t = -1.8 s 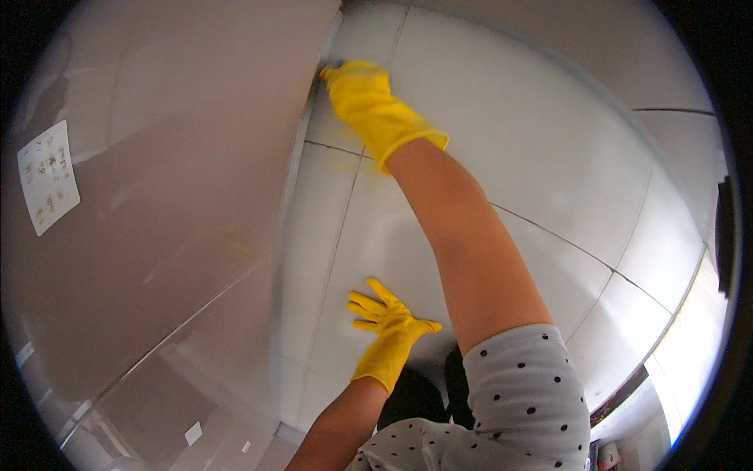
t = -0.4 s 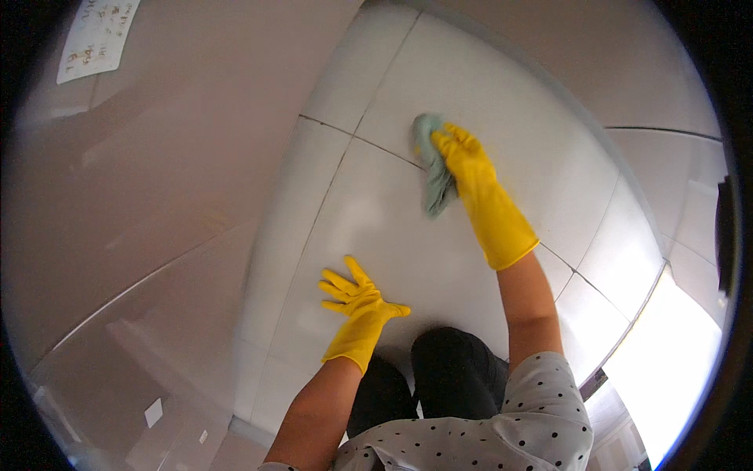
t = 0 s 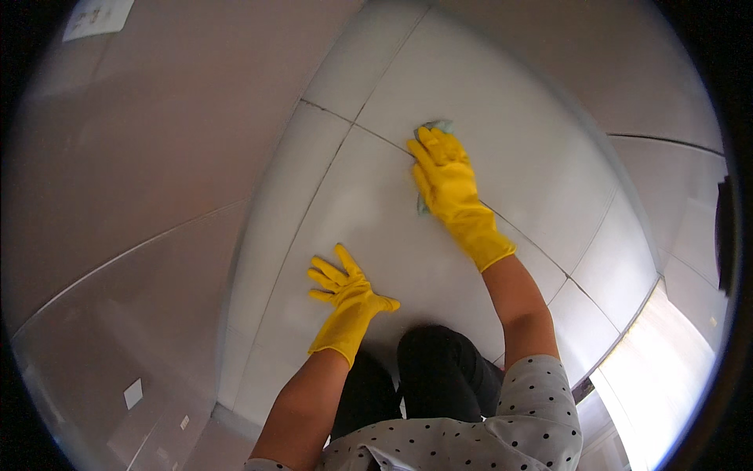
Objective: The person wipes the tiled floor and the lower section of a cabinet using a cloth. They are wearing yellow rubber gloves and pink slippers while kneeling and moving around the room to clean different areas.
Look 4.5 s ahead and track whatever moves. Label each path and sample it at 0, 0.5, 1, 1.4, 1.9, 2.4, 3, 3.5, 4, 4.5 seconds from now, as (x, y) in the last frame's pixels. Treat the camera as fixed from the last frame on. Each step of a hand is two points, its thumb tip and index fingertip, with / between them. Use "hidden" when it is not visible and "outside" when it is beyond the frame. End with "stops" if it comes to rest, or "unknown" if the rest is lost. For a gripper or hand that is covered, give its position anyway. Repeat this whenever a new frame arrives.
pale green cleaning cloth: (432, 132) (435, 133) (437, 135) (440, 136) (268, 179) (331, 35) (355, 3) (344, 32) (344, 31) (294, 99)
left hand: (402, 296)/(331, 249) (394, 297)/(333, 251) (398, 298)/(325, 250) (394, 267)/(311, 244) unknown
right hand: (425, 159)/(420, 133) (278, 225)/(271, 216) (386, 166)/(373, 151) (430, 136)/(429, 116) (287, 151)/(284, 144) (319, 39)/(334, 31) (344, 10)/outside (340, 39)/(344, 21) (356, 34)/(361, 22) (312, 96)/(308, 83)

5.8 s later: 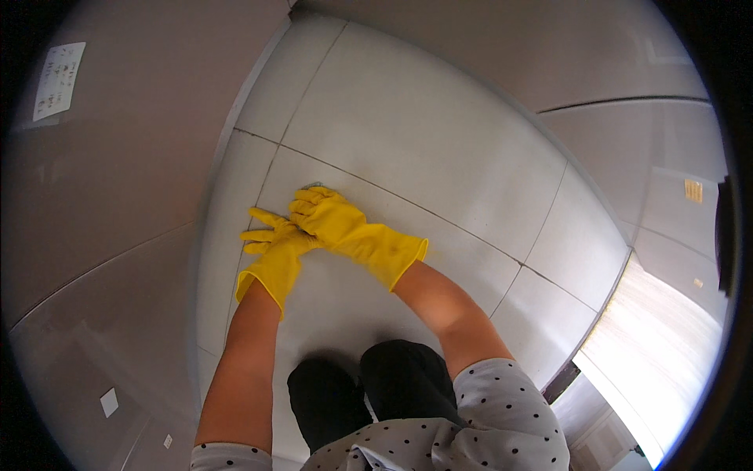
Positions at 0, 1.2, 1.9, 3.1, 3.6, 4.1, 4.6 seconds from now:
pale green cleaning cloth: (313, 186) (363, 172) (392, 161) (458, 100) (333, 107) (375, 94) (497, 136)
right hand: (316, 225)/(300, 214) (374, 200)/(360, 186) (411, 157)/(411, 139) (441, 114)/(438, 102) (326, 131)/(324, 118) (380, 105)/(378, 89) (496, 138)/(505, 125)

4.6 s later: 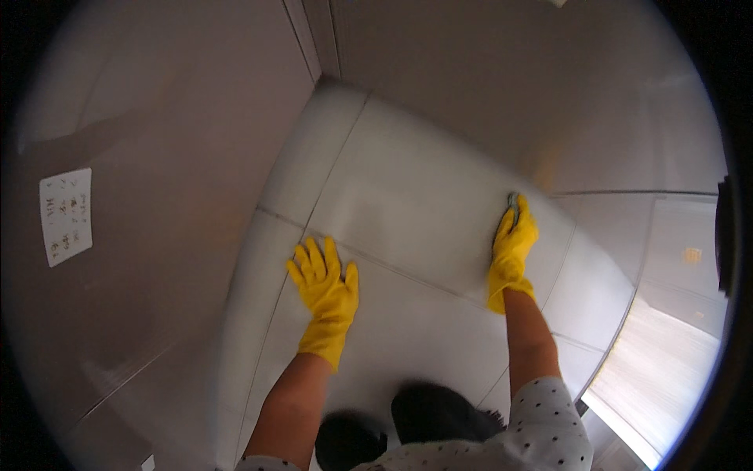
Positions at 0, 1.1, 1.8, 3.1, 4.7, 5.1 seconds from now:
pale green cleaning cloth: (513, 206) hidden hidden hidden (470, 236) (466, 226)
left hand: (353, 258)/(326, 231) (340, 263)/(329, 238) stops
right hand: (513, 208)/(521, 195) (329, 86)/(330, 74) (335, 104)/(332, 86) (470, 153)/(467, 133) (471, 264)/(470, 228) (455, 233)/(464, 206)

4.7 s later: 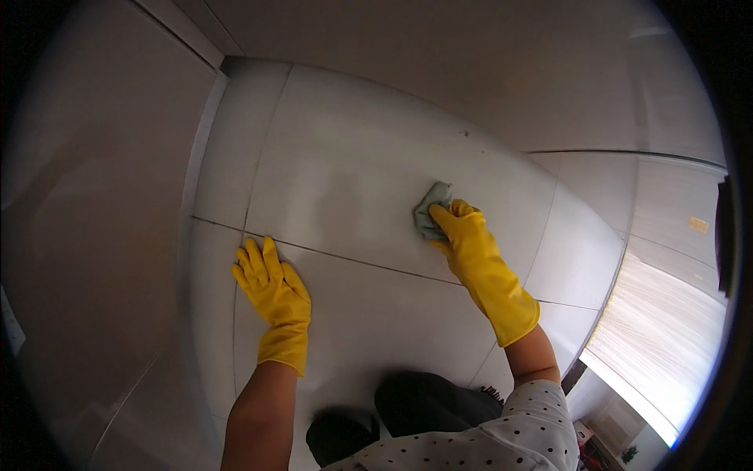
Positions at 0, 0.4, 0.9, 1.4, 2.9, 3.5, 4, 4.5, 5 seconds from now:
pale green cleaning cloth: (431, 212) (423, 203) (227, 92) (230, 94) (268, 74) (270, 143) (204, 148) (267, 99) hidden
right hand: (436, 244)/(429, 203) (411, 213)/(418, 179) (235, 79)/(258, 80) (242, 82)/(237, 86) (281, 60)/(269, 66) (269, 134)/(293, 124) (210, 144)/(217, 118) (280, 114)/(279, 83) (230, 83)/(234, 64)

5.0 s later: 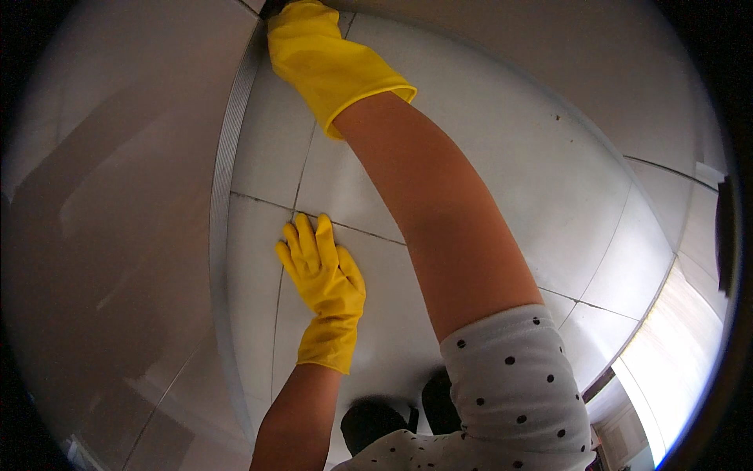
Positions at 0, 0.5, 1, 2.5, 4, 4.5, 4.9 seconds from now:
pale green cleaning cloth: hidden hidden hidden (537, 153) (567, 176) (560, 292) (576, 329)
left hand: (338, 247)/(322, 215) (339, 247)/(323, 217) (339, 246)/(324, 218) (334, 241)/(318, 213) (332, 235)/(319, 207) (332, 221)/(319, 192) (320, 227)/(311, 205)
right hand: (273, 37)/(277, 16) (280, 40)/(278, 22) (287, 45)/(292, 24) (547, 120)/(541, 106) (559, 171)/(563, 151) (576, 272)/(562, 261) (585, 313)/(581, 298)

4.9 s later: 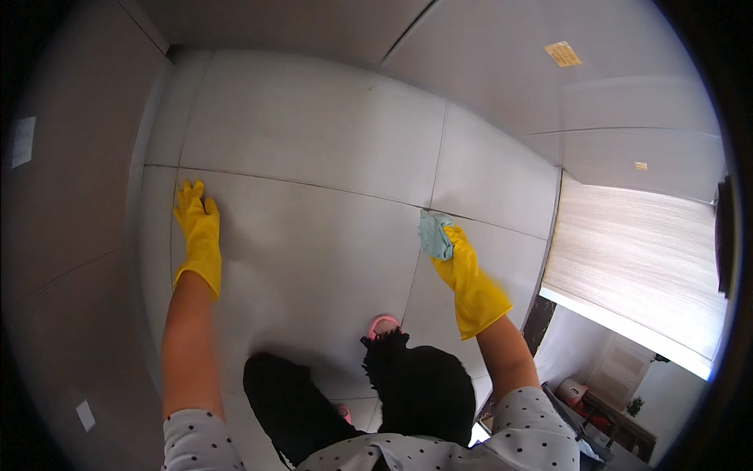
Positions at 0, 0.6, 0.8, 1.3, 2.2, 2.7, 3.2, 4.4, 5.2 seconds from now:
pale green cleaning cloth: (435, 234) (463, 220) (456, 227) (456, 234) (439, 228) (449, 215) (338, 188) (442, 238) (422, 184)
left hand: (203, 197)/(198, 183) (217, 376)/(219, 376) (261, 403)/(262, 401) (292, 369)/(290, 355) (239, 283)/(197, 220) (244, 281)/(199, 220) (241, 287)/(193, 228) (324, 214)/(331, 210) (254, 308)/(192, 267)
right hand: (445, 223)/(437, 213) (457, 216)/(460, 210) (450, 221)/(458, 211) (464, 203)/(463, 195) (450, 230)/(450, 222) (437, 217)/(444, 210) (335, 208)/(334, 202) (440, 240)/(450, 228) (421, 188)/(422, 171)

